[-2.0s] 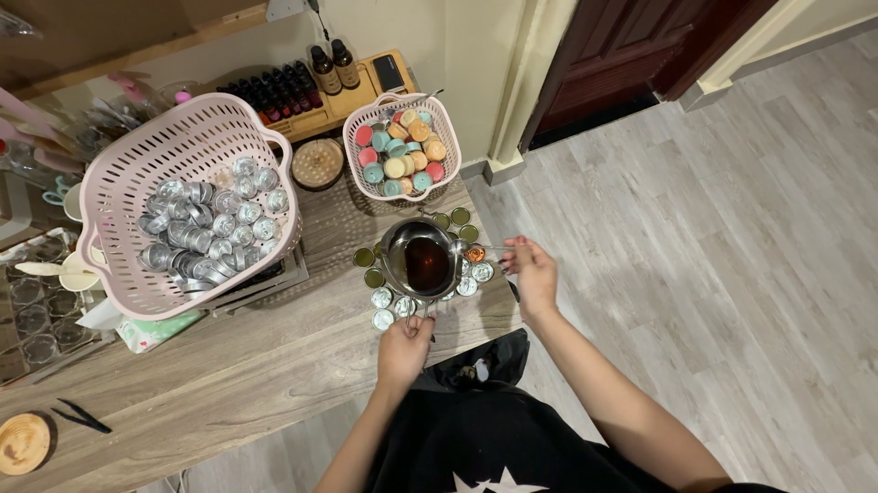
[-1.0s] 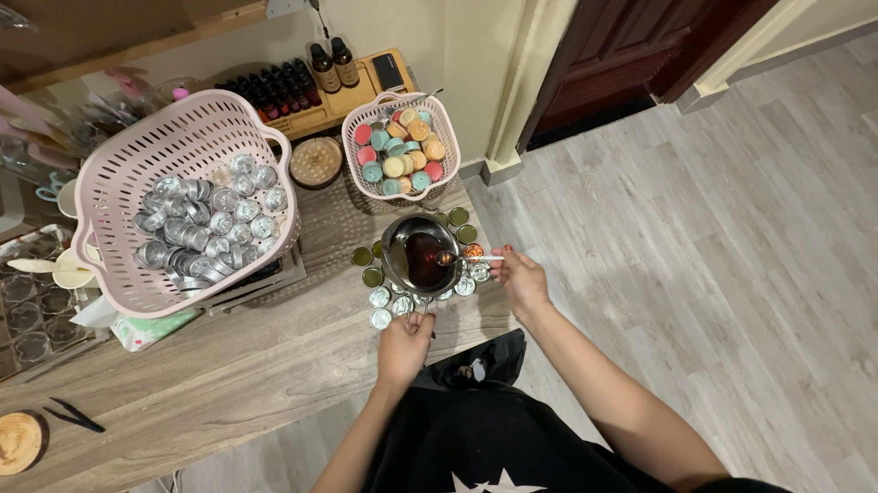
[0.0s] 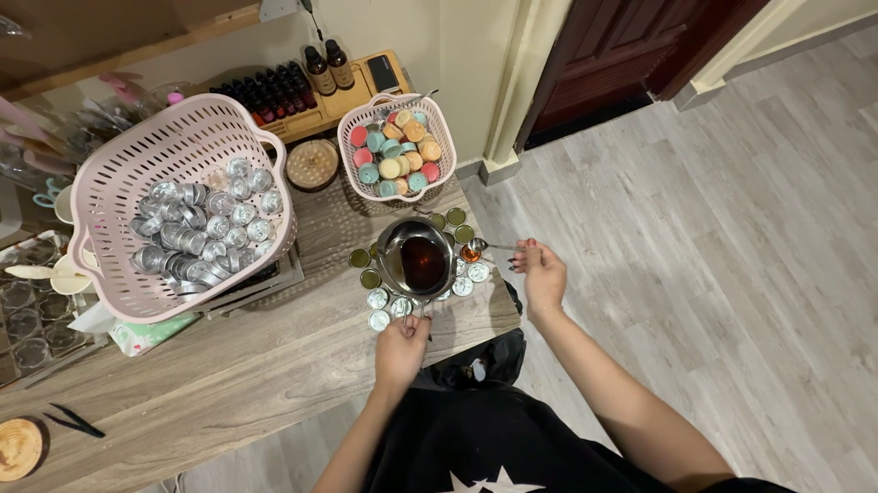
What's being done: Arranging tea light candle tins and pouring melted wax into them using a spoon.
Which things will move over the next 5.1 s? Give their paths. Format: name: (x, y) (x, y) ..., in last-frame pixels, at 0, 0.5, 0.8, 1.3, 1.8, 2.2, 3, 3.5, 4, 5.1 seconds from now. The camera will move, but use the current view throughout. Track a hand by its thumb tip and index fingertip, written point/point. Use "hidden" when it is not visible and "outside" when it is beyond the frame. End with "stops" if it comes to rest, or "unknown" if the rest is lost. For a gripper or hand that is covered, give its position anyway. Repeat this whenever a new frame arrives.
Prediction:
small metal spoon: (499, 246) (458, 265) (460, 264) (493, 252) (500, 249) (460, 262) (471, 261) (484, 264) (474, 264) (482, 263)
right hand: (528, 240)/(515, 243) (485, 252)/(472, 258) (491, 251)/(479, 258) (527, 242)/(514, 249) (521, 243)/(511, 246) (486, 249)/(473, 255) (504, 249)/(492, 255) (510, 256)/(500, 259) (507, 253)/(494, 257) (514, 251)/(501, 258)

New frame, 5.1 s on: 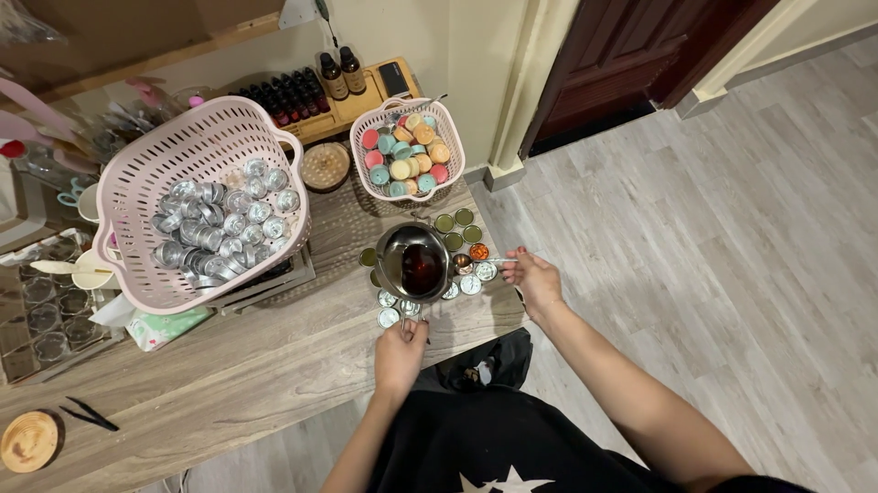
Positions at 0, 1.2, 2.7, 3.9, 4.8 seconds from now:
small metal spoon: (487, 260) (449, 273) (462, 262) (490, 259) (454, 272)
right hand: (519, 248)/(506, 255) (478, 261)/(466, 267) (484, 249)/(472, 253) (508, 252)/(499, 253) (483, 258)/(471, 264)

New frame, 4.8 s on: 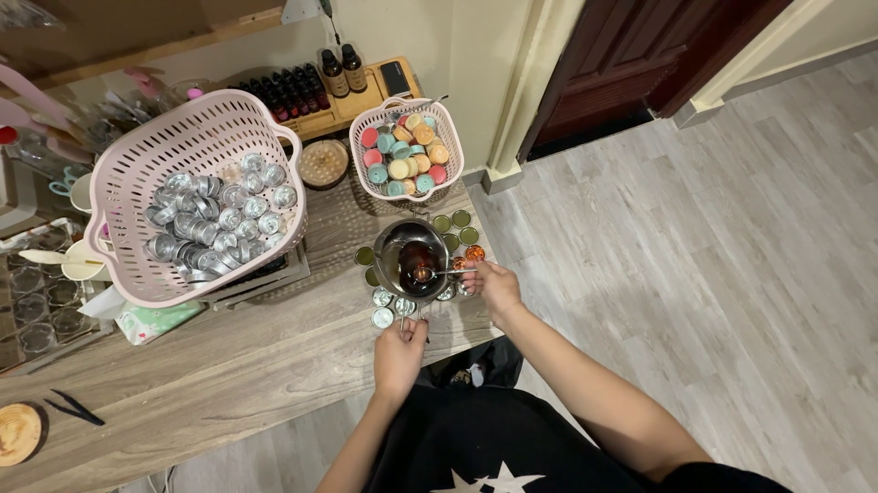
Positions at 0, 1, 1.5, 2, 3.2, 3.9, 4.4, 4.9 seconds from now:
stainless steel melting pot: (413, 260) (404, 259) (414, 259) (402, 258) (396, 261) (384, 263) (390, 262) (391, 261)
small metal spoon: (449, 273) (484, 254) (447, 273) (478, 260) (433, 269) (471, 261) (458, 259) (426, 272)
left hand: (422, 321)/(416, 341) (417, 320)/(414, 340) (422, 321)/(416, 341) (415, 320)/(412, 337) (407, 324)/(405, 345) stops
right hand: (477, 259)/(466, 265) (506, 249)/(495, 251) (475, 259)/(463, 265) (511, 251)/(498, 258) (458, 254)/(447, 263) (498, 251)/(486, 257) (488, 245)/(475, 250) (454, 257)/(442, 264)

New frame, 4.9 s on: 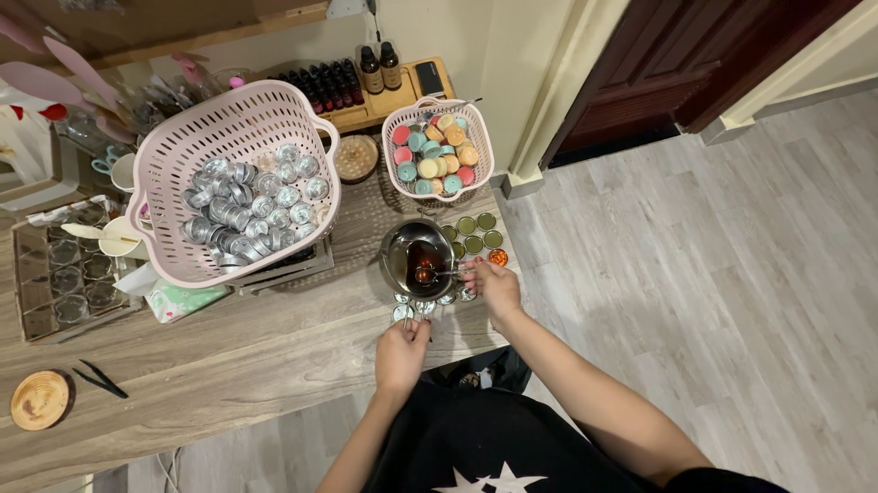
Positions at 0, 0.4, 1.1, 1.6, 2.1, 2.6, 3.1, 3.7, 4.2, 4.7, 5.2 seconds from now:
small metal spoon: (449, 273) (476, 262) (485, 257) (450, 269) (480, 263) (493, 261) (454, 267) (484, 261) (494, 259) (448, 272) (474, 262)
right hand: (478, 259)/(465, 266) (511, 253)/(497, 259) (506, 251)/(496, 252) (477, 256)/(465, 263) (514, 253)/(500, 258) (514, 253)/(504, 254) (483, 252)/(471, 259) (519, 252)/(505, 258) (512, 254)/(503, 256) (475, 258)/(462, 265) (510, 252)/(495, 259)

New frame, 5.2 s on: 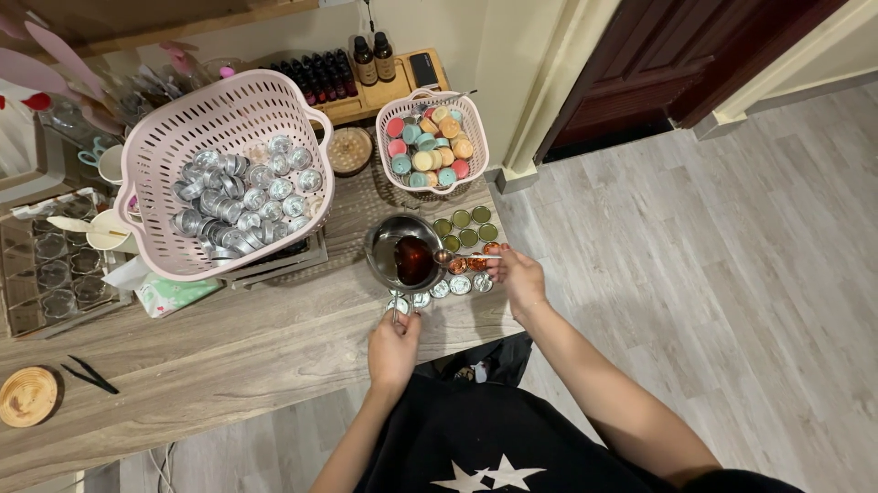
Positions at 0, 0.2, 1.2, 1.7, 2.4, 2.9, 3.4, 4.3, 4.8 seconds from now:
stainless steel melting pot: (403, 253) (402, 252) (411, 253) (397, 255) (392, 260) (391, 260) (384, 258) (400, 257) (395, 260)
small metal spoon: (468, 256) (484, 259) (443, 268) (483, 262) (441, 255) (429, 265) (463, 263) (439, 260) (449, 263)
left hand: (415, 315)/(412, 330) (414, 314)/(410, 326) (421, 319)/(415, 329) (409, 321)/(403, 329) (405, 324)/(400, 335) stops
right hand: (504, 246)/(490, 253) (515, 250)/(501, 256) (474, 254)/(461, 262) (513, 255)/(500, 261) (467, 246)/(456, 246) (459, 252)/(447, 260) (495, 255)/(483, 259) (463, 247)/(451, 254) (484, 250)/(472, 257)

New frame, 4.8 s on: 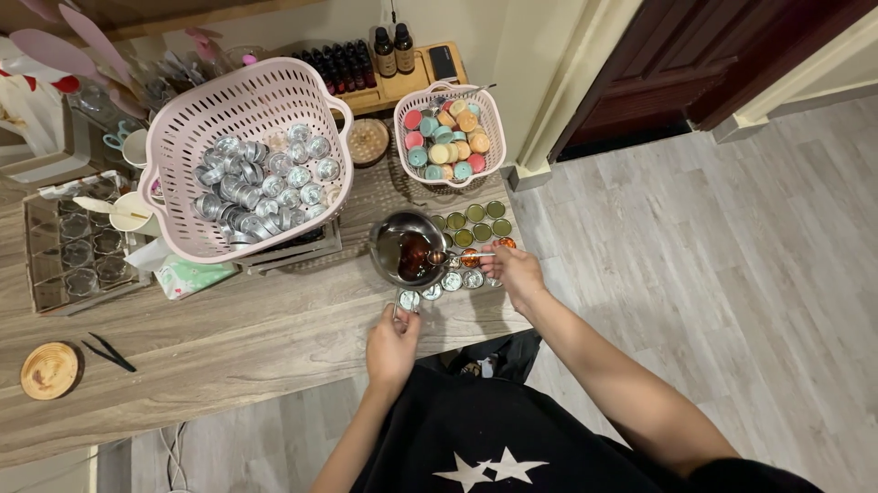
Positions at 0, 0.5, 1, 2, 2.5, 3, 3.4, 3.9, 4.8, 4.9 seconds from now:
small metal spoon: (461, 256) (479, 255) (451, 254) (474, 261) (449, 249) (455, 256) (477, 258) (455, 246) (478, 256) (479, 256)
right hand: (497, 244)/(484, 251) (502, 249)/(493, 250) (471, 242)/(460, 248) (500, 253)/(488, 254) (475, 238)/(462, 243) (487, 243)/(473, 251) (507, 249)/(495, 253) (485, 232)/(473, 236) (508, 249)/(495, 251) (505, 250)/(493, 251)

